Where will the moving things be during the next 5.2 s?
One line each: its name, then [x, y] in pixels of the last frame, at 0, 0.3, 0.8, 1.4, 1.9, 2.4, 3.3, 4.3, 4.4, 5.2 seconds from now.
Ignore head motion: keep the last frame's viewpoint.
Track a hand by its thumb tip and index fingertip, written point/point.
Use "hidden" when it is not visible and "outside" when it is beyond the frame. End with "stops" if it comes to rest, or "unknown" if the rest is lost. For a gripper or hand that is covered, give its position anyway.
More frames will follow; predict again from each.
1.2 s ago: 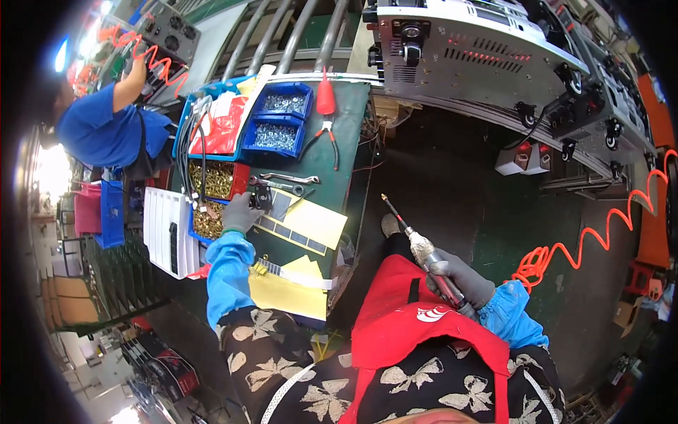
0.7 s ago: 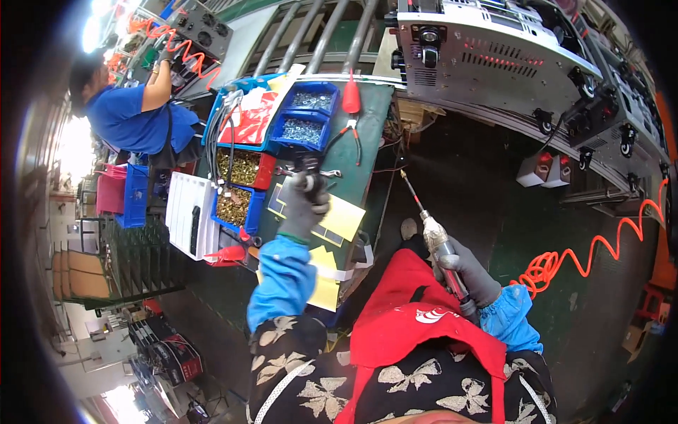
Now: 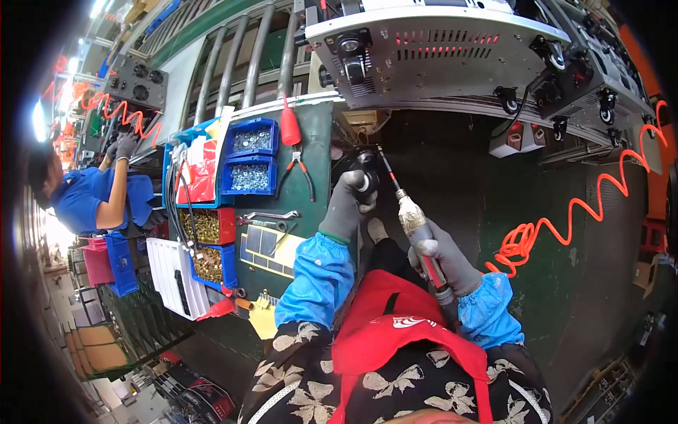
pneumatic screwdriver: [416, 227] [406, 177] [399, 164] [397, 163] [399, 164] [398, 164] [415, 229] [406, 216] [394, 201] [378, 174]
black caster wheel: [364, 176] [371, 128] [371, 118] stops
small brass screw: [379, 148] [384, 109] [381, 98] [380, 98] [382, 98] [381, 96] hidden hidden hidden hidden
small brass screw: hidden hidden hidden hidden hidden hidden hidden [367, 157] [364, 136] [362, 108]
left hand: [348, 170]/[372, 176] [358, 127]/[373, 128] [356, 118]/[376, 114] [360, 114]/[378, 108] [360, 115]/[380, 108] [362, 114]/[381, 106] [375, 158]/[384, 161] [359, 156]/[371, 155] [359, 152]/[375, 159] [377, 164]/[381, 169]
right hand: [419, 247]/[407, 223] [404, 190]/[401, 174] [390, 172]/[395, 163] [392, 171]/[394, 163] [390, 177]/[395, 164] [387, 176]/[394, 161] [406, 247]/[414, 223] [421, 211]/[397, 221] [395, 208]/[388, 196] [366, 179]/[378, 160]

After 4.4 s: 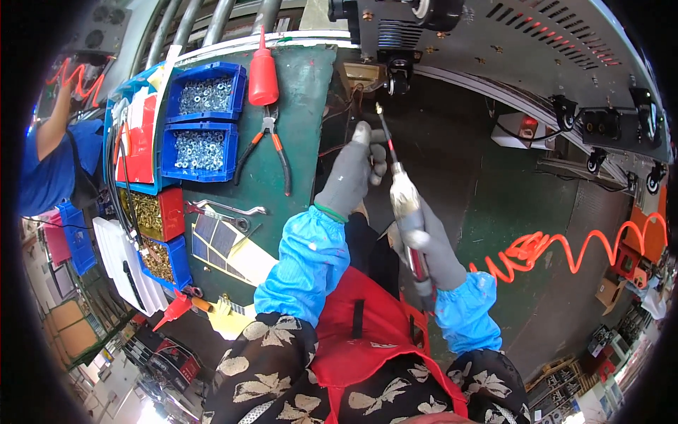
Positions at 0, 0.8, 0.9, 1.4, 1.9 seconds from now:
pneumatic screwdriver: [409, 214] [388, 164] [387, 162] [388, 158] [415, 221]
small brass screw: [379, 108] [382, 64] hidden hidden hidden
left hand: [366, 128]/[386, 141] [389, 150]/[390, 154] [388, 149]/[390, 152] [390, 141]/[391, 146] [361, 184]/[370, 175]
right hand: [412, 230]/[398, 200] [373, 173]/[389, 142] [372, 174]/[387, 142] [372, 166]/[389, 135] [408, 233]/[413, 200]

